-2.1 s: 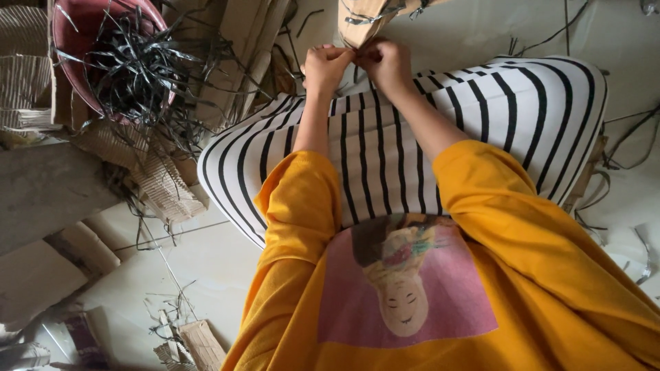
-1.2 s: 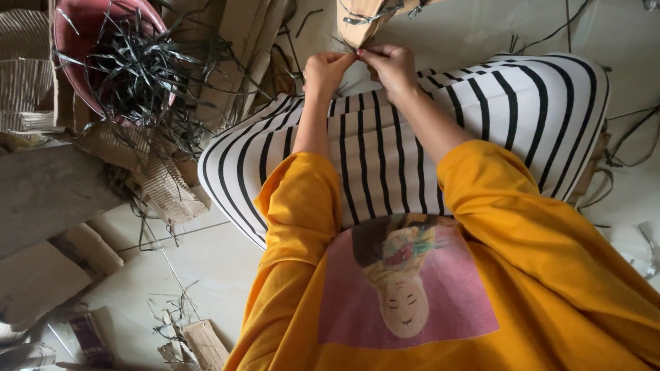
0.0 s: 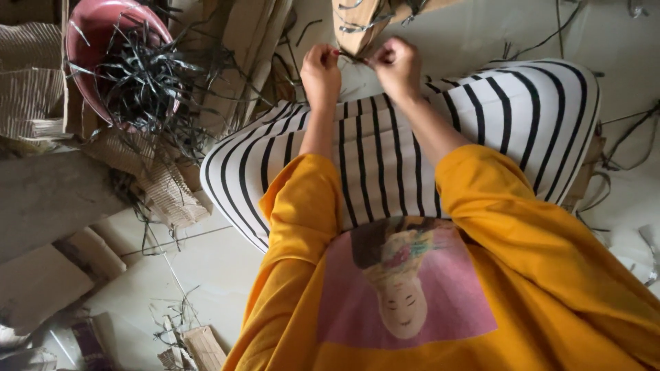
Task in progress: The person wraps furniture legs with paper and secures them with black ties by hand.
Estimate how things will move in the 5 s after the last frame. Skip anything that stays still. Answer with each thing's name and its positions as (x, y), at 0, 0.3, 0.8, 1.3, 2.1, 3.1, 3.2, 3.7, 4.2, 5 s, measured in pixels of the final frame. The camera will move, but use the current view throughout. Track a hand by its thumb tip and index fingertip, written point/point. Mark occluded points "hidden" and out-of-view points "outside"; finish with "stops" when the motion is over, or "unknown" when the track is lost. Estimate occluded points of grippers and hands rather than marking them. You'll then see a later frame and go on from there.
dark wooden chair with cardboard-wrapped legs: (363, 19) (363, 19) outside outside outside outside outside outside outside outside
left hand: (331, 56)/(334, 57) (338, 39)/(333, 42) (345, 50)/(344, 18) (414, 89)/(433, 79) (559, 92)/(604, 74) outside outside outside (261, 16)/outside (224, 27)/(227, 24)
right hand: (370, 60)/(374, 56) (384, 57)/(385, 57) (362, 49)/(395, 11) (427, 51)/(505, 48) (646, 12)/outside outside outside outside (559, 11)/outside outside

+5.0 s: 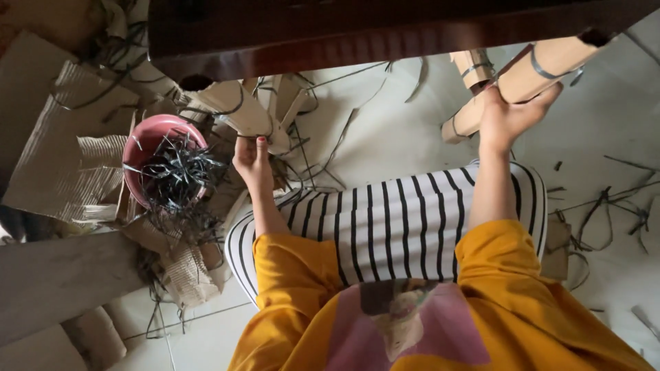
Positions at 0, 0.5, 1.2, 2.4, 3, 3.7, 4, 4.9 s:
dark wooden chair with cardboard-wrapped legs: (382, 31) (338, 53) (301, 58) (343, 34) (343, 34) (399, 26) (400, 23) (422, 22)
short black tie strip: (420, 79) (420, 79) (420, 79) (369, 161) (337, 165) (341, 160) (336, 165) (355, 185)
left hand: (259, 138)/(260, 135) (276, 133)/(271, 156) (280, 136)/(271, 130) (376, 188)/(382, 185) (322, 165)/(323, 160) (298, 131)/(275, 120) (309, 140)/(293, 126) (345, 159)/(315, 128)
right hand: (497, 82)/(546, 68) (497, 96)/(565, 106) (371, 128)/(392, 103) (366, 175)/(364, 168) (346, 191)/(343, 183) (349, 178)/(345, 174) (338, 177)/(337, 174) (342, 197)/(345, 189)

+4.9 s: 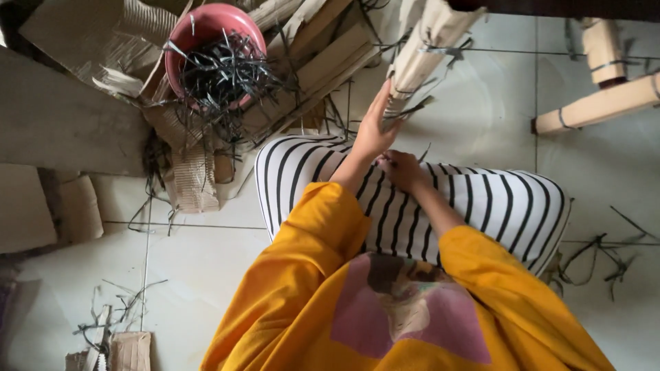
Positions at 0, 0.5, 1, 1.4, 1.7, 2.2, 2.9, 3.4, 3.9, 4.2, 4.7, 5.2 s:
dark wooden chair with cardboard-wrapped legs: (536, 12) (515, 4) stops
short black tie strip: (390, 155) (374, 149) (380, 133) (349, 137) (380, 83) outside outside outside outside (279, 78) (317, 113) (325, 118)
left hand: (402, 120)/(390, 78) (364, 164)/(362, 160) (355, 152)/(370, 147) (357, 119)/(353, 112) (335, 114)/(335, 112) (338, 118)/(337, 115) (344, 120)/(348, 115) (332, 125)/(342, 119) (297, 148)/(303, 147) (304, 143)/(300, 137) (323, 146)/(320, 148) (302, 160)/(303, 155)
right hand: (377, 159)/(380, 155) (380, 176)/(378, 174) (384, 167)/(383, 159) (375, 134)/(372, 128) (406, 70)/(415, 59) outside outside outside outside (279, 91)/(268, 76) (319, 106)/(315, 107) (316, 127)/(318, 123)

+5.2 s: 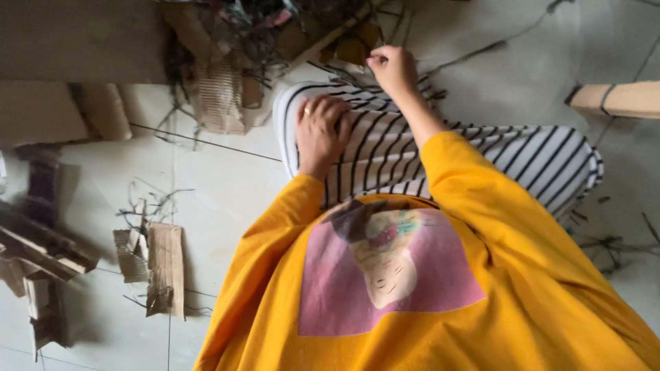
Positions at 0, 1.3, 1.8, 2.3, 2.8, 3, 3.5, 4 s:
short black tie strip: (379, 43) outside outside outside outside outside outside outside
left hand: (347, 114)/(349, 107) (341, 94)/(346, 95) (334, 100)/(343, 98) (380, 52)/(371, 48) (356, 35)/(363, 38) outside outside outside
right hand: (368, 59)/(371, 53) outside (370, 8)/(352, 2) outside outside outside outside outside

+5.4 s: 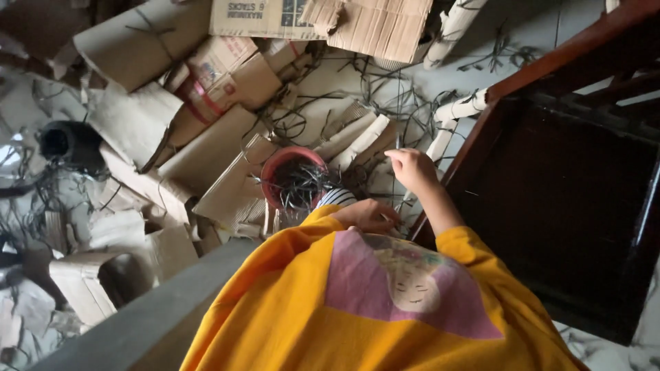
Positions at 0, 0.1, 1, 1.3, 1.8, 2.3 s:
plain creased cardboard sheet: (371, 23) (371, 23) outside outside (308, 65) (303, 74)
left hand: (393, 227)/(402, 219) (388, 215)/(395, 209) (322, 154)/(329, 153) (332, 130)/(335, 126) (316, 148)/(316, 157) (297, 161)/(294, 173)
right hand: (393, 159)/(384, 154) (391, 156)/(382, 151) (397, 52)/(393, 63) (383, 91)/(379, 105) (364, 132)/(365, 139) (412, 42)/(425, 40)

